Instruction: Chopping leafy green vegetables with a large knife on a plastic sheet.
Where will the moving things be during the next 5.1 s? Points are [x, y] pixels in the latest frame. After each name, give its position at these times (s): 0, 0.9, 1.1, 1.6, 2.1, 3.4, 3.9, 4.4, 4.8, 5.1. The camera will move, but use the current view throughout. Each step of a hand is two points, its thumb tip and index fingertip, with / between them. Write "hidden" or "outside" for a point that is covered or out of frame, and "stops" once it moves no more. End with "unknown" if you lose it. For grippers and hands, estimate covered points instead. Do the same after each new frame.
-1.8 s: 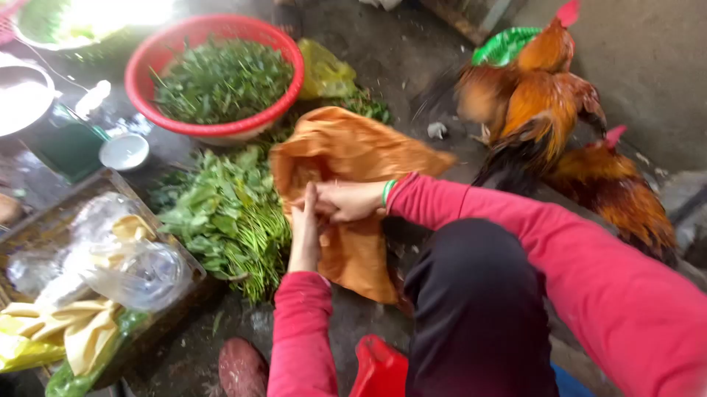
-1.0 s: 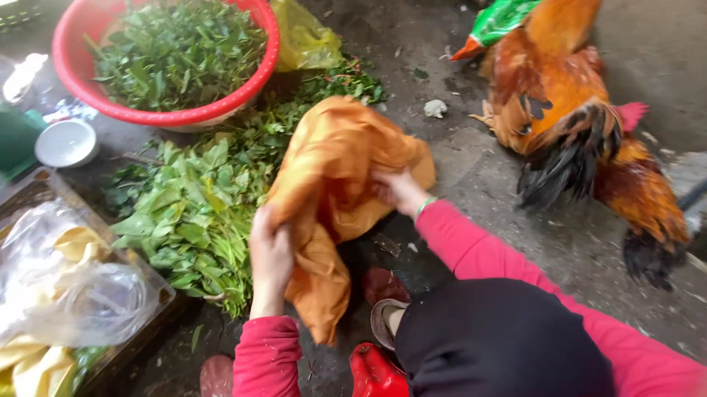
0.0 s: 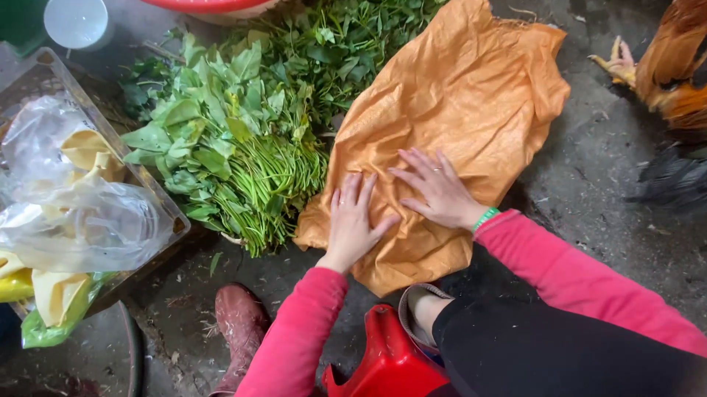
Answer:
orange woven plastic sack: [442, 143] [362, 212] [357, 217] [363, 273] [378, 309] outside outside outside outside outside
red plastic stool: [387, 358] [387, 358] [387, 358] [387, 358] [387, 358] [387, 358] outside outside outside outside
left hand: [387, 209]/[366, 174] [288, 270]/[255, 224] [278, 266]/[252, 228] [309, 260]/[307, 261] [303, 357]/[275, 384] outside outside unknown
right hand: [403, 200]/[398, 167] [394, 192]/[384, 162] [393, 192]/[388, 165] [363, 236]/[353, 217] [256, 305]/[235, 287] outside outside outside outside outside/[280, 396]

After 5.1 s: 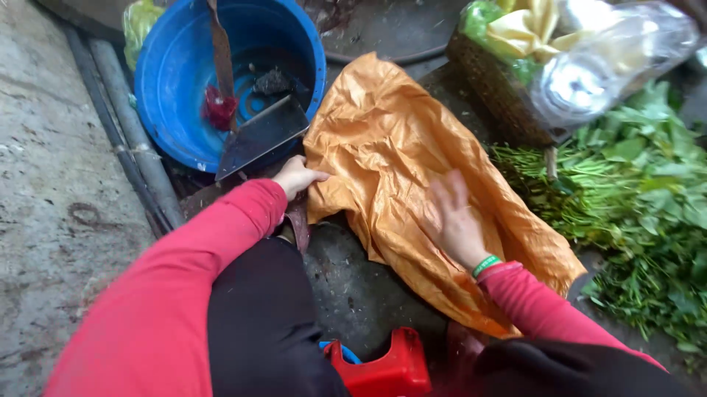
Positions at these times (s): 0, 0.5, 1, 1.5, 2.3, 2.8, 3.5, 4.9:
orange woven plastic sack: [420, 193] [403, 180] [342, 198] [344, 200] [358, 192] stops
large bundle of leafy greens: [597, 176] [597, 176] [597, 176] [597, 176] [597, 176] [645, 161] outside [250, 233]
left hand: [327, 174]/[322, 166] [290, 243]/[296, 224] [284, 296]/[264, 292] [293, 273]/[269, 217] [398, 221]/[412, 199] [620, 169]/[610, 134] [653, 230]/[627, 156] [257, 288]/[215, 290]
right hand: [423, 222]/[431, 186] [509, 120]/[523, 112] [381, 186]/[366, 145] [421, 212]/[402, 168] [556, 168]/[551, 148] [637, 214]/[619, 213] [660, 243]/[649, 229] [326, 254]/[319, 220]

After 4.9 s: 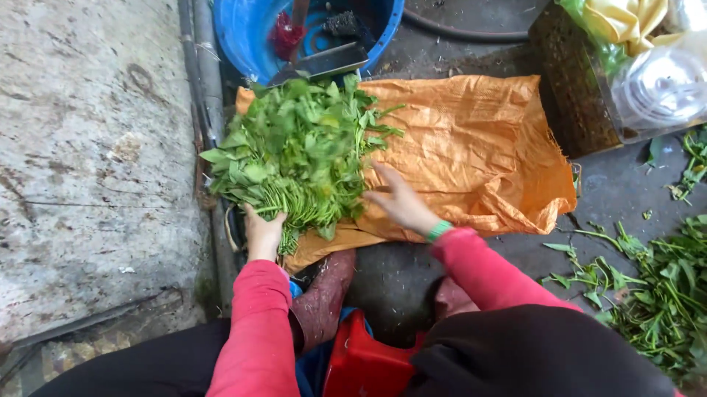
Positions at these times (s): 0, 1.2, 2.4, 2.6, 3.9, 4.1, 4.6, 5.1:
large bundle of leafy greens: [298, 154] [388, 135] [314, 145] [331, 129] stops
large dark knife: hidden hidden [486, 179] [492, 185] [496, 156] [485, 145] [460, 141] [548, 129]
small bunch of green stems and leaves: hidden hidden [290, 141] [306, 117] [454, 153] [451, 150] [456, 166] [473, 138]
left hand: [283, 212]/[244, 201] [576, 248]/[605, 236] [274, 146]/[305, 138] [294, 132]/[313, 92] [453, 175]/[439, 146] [443, 157]/[439, 153] [457, 177]/[446, 168] [485, 139]/[464, 103]
right hand: [368, 194]/[372, 160] [552, 328]/[559, 331] [487, 215]/[489, 209] [492, 219]/[491, 216] [497, 207]/[502, 200] [486, 194]/[490, 189] [472, 192]/[471, 185] [519, 180]/[526, 180]

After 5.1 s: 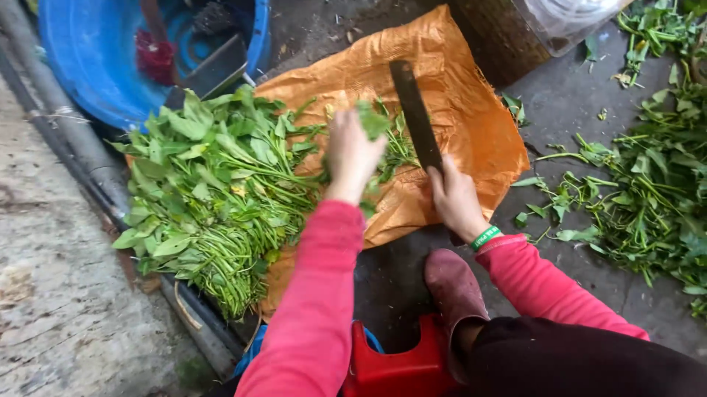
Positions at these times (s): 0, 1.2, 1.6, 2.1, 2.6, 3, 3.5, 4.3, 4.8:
large dark knife: [420, 127] [395, 149] [397, 163] [387, 139] [393, 169] [377, 148] [385, 155] [404, 164] [382, 137]
small bunch of green stems and leaves: [370, 143] [373, 143] [382, 146] [383, 148] [386, 145] [386, 145] [391, 147] [397, 142] [392, 141]
left hand: [382, 140]/[347, 110] [383, 160]/[365, 139] [377, 169]/[356, 134] [389, 172]/[363, 141] [376, 170]/[352, 143] [380, 171]/[355, 146] [389, 174]/[369, 159] [390, 165]/[364, 134] [379, 159]/[369, 146]
right hand: [429, 172]/[436, 170] [414, 169]/[414, 159] [430, 197]/[434, 189] [413, 173]/[417, 166] [428, 205]/[430, 194] [410, 188]/[408, 176] [414, 193]/[414, 180] [431, 206]/[440, 198] [410, 179]/[411, 167]

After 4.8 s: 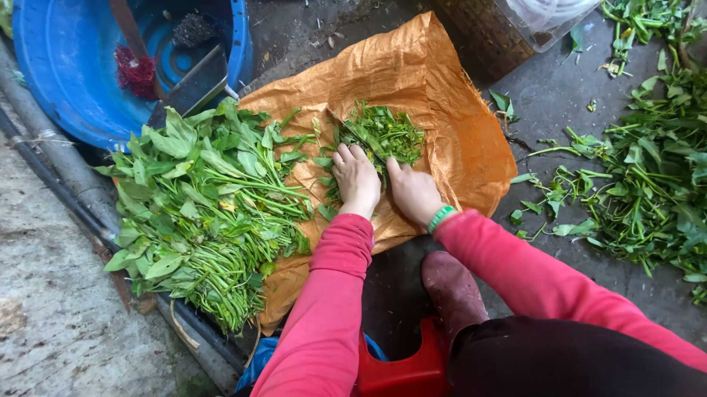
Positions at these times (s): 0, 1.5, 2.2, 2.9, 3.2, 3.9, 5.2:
large dark knife: [365, 140] [389, 136] [383, 153] [392, 167] [374, 157] [386, 173] [351, 171]
left hand: [364, 162]/[353, 150] [348, 161]/[333, 140] [368, 156]/[354, 143] [377, 166]/[358, 148] [366, 170]/[362, 156] [360, 170]/[357, 166] [335, 185]/[333, 179]
right hand: [398, 180]/[397, 167] [412, 174]/[420, 168] [414, 196]/[419, 180] [421, 200]/[423, 188] [413, 189]/[411, 179] [421, 207]/[418, 191] [388, 192]/[393, 186]

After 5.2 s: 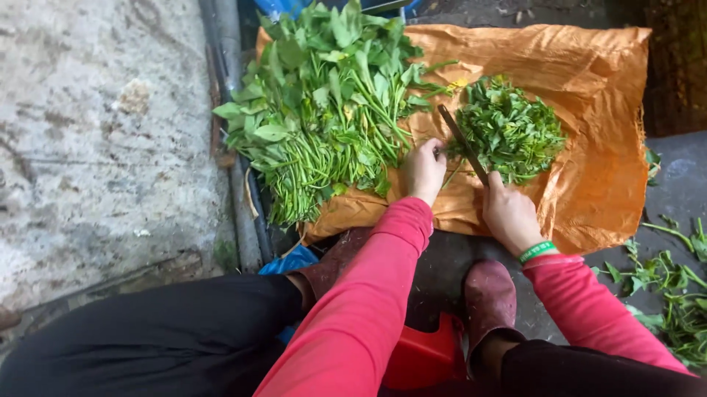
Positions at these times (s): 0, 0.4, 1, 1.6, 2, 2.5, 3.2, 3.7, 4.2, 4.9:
large dark knife: [466, 149] [456, 144] [463, 146] [472, 155] [474, 157] [474, 158] [522, 171] [548, 158] [573, 168] [505, 168]
handful of long leafy stems: hidden hidden hidden [325, 75] [325, 89] [348, 78] [460, 156] [461, 150] [484, 165] [441, 155]
left hand: [442, 151]/[444, 145] [448, 161]/[444, 159] [371, 128]/[402, 108] [339, 121]/[345, 119] [339, 126]/[381, 112] [360, 136]/[374, 120] [487, 163]/[465, 100] [487, 163]/[467, 100] [528, 193]/[500, 119] [453, 177]/[459, 141]
right hand: [487, 188]/[495, 185] [474, 181]/[481, 175] [474, 187]/[484, 186] [487, 200]/[496, 191] [486, 198]/[496, 194] [486, 199]/[496, 196] [512, 209]/[515, 210] [529, 208]/[537, 205] [543, 208]/[546, 206] [520, 224]/[527, 208]

